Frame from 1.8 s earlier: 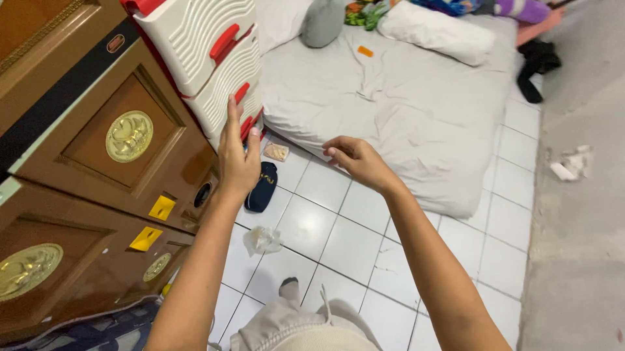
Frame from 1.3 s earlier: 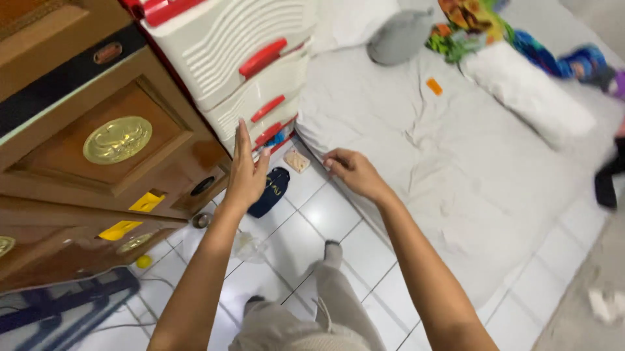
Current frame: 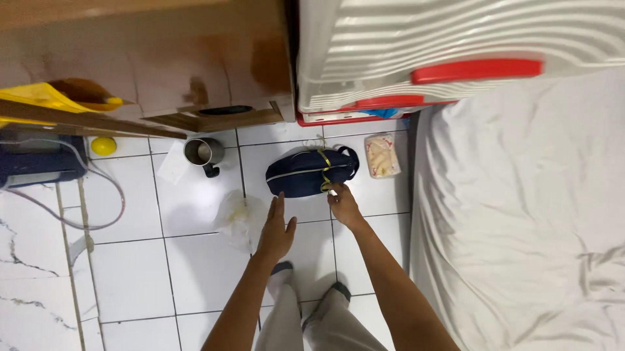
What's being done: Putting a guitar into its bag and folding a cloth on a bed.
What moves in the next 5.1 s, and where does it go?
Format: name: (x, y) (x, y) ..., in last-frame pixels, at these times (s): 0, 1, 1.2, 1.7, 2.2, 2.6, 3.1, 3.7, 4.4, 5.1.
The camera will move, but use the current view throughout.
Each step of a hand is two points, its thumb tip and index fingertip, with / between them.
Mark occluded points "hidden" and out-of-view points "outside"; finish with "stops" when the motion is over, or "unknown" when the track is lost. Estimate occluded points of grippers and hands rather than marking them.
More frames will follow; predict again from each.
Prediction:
navy blue zip pouch: (309, 172) (309, 172) (309, 172) (309, 172) (309, 172) (309, 172) (309, 172) (316, 191) (308, 190) (398, 158)
thin yellow strap: (325, 168) (312, 207) (322, 216) (335, 175) (324, 145) (341, 170) (312, 172) hidden hidden hidden
left hand: (295, 218)/(280, 193) (303, 210)/(310, 219) (305, 200)/(308, 208) (302, 180)/(301, 176) (307, 188)/(290, 164) (317, 183)/(321, 184) (312, 164)/(320, 163) (299, 180)/(295, 173) (302, 203)/(303, 199) (313, 151)/(332, 139)
right hand: (329, 196)/(327, 186) (331, 230)/(335, 203) (314, 231)/(313, 229) (349, 149)/(343, 149) (317, 159)/(315, 155) (356, 167)/(350, 162) (315, 196)/(312, 195) (364, 111)/(364, 110) (345, 150)/(347, 139) outside

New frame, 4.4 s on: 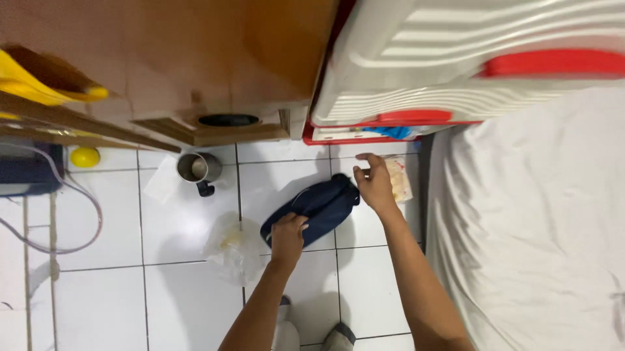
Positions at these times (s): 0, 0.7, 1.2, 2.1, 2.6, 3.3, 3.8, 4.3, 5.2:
left hand: (306, 225)/(307, 221) (364, 163)/(396, 145) unknown
right hand: (356, 168)/(359, 157) outside outside unknown

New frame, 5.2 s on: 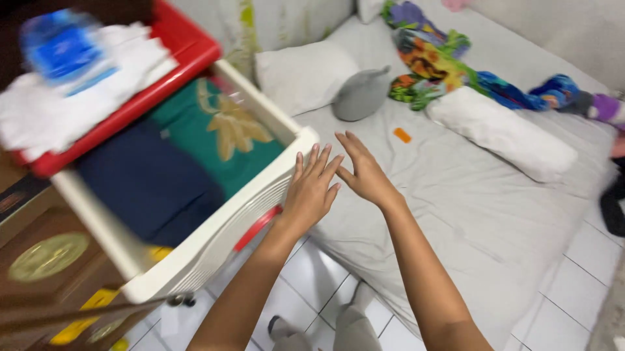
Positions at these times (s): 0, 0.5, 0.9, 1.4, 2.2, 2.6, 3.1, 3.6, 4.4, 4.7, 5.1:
small orange comb: (401, 135) (401, 135) (401, 135) (401, 135) (369, 166) (326, 208) (297, 228) (298, 228) (384, 107) (387, 24) (226, 110)
cream and red patterned packet: (280, 223) (280, 223) (280, 223) (280, 223) (280, 223) (280, 223) (280, 223) (290, 241) (381, 103) (361, 14) (186, 147)
left hand: (340, 185)/(340, 154) (409, 186)/(405, 152) (402, 186)/(400, 157) (363, 195)/(361, 175) (347, 208)/(342, 189) (304, 237)/(294, 228) (290, 261)/(278, 252) (283, 274)/(276, 264) (366, 153)/(363, 128) (349, 99)/(350, 67) (160, 179)/(142, 154)
right hand: (334, 169)/(336, 133) (440, 175)/(452, 162) (435, 175)/(447, 163) (390, 184)/(401, 172) (365, 181)/(369, 176) (320, 222)/(320, 218) (292, 241)/(287, 238) (292, 240)/(288, 233) (360, 126)/(369, 113) (348, 55)/(350, 19) (215, 138)/(204, 112)

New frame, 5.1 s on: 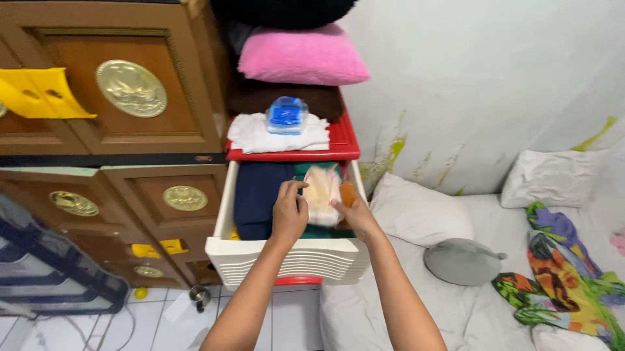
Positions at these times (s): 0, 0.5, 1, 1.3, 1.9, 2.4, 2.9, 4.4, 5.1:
white plastic drawer with red handle: (291, 222) (291, 222) (302, 224) (306, 218) (302, 188) (298, 190) (304, 195) stops
small orange comb: (348, 194) (332, 208) (326, 200) (326, 200) hidden hidden hidden hidden hidden
cream and red patterned packet: (321, 194) (313, 214) (309, 208) (309, 208) hidden hidden hidden hidden hidden
steel mug with black handle: (199, 294) (199, 294) (199, 294) (199, 294) (199, 294) (199, 294) (199, 294) (199, 294) (153, 295)
left hand: (302, 197)/(306, 184) (319, 237)/(322, 219) (271, 279)/(296, 217) (273, 253)/(299, 218) (278, 180)/(266, 141) (278, 164)/(266, 141) (151, 230)/(124, 201) outside outside/(87, 350)
right hand: (334, 201)/(340, 187) (327, 220)/(337, 221) (318, 272)/(326, 226) (316, 253)/(330, 204) (300, 175)/(316, 136) (303, 163)/(316, 139) (222, 184)/(230, 159) (148, 315)/(153, 308) (136, 315)/(139, 314)

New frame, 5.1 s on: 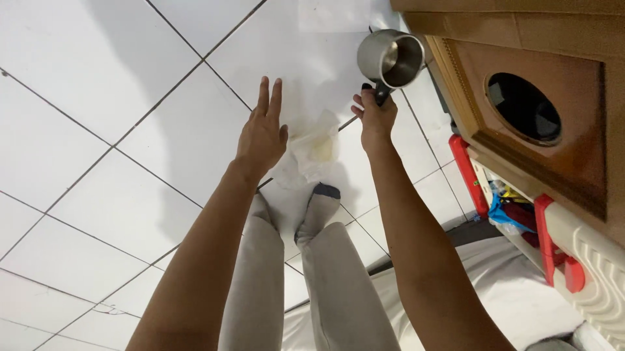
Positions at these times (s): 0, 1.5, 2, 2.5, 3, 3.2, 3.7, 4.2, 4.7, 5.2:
small yellow ball: (364, 3) (364, 3) (364, 3) (364, 3) (364, 3) (364, 3) (364, 3) (364, 3) (364, 3) (377, 12)

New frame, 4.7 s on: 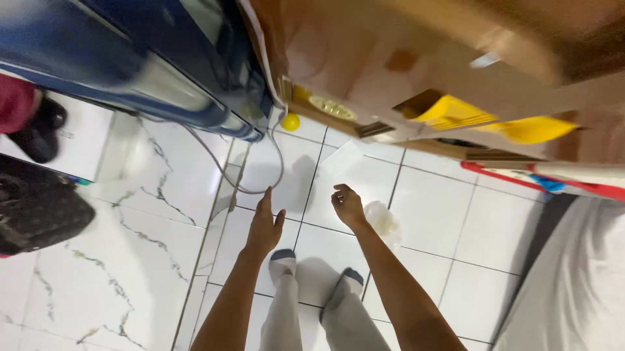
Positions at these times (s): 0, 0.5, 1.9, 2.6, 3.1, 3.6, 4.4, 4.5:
small yellow ball: (290, 122) (303, 140) (490, 235) (498, 216) (499, 218) (511, 226) (526, 228) (535, 224)
left hand: (283, 212)/(267, 187) (287, 200)/(276, 179) (422, 240)/(435, 218) (434, 225)/(445, 202) (435, 225)/(446, 202) stops
right hand: (333, 195)/(335, 187) (303, 158)/(300, 136) (471, 224)/(491, 224) (478, 206)/(493, 198) (471, 205)/(501, 206) (482, 207)/(506, 210) (503, 209)/(523, 202) (504, 209)/(534, 207)

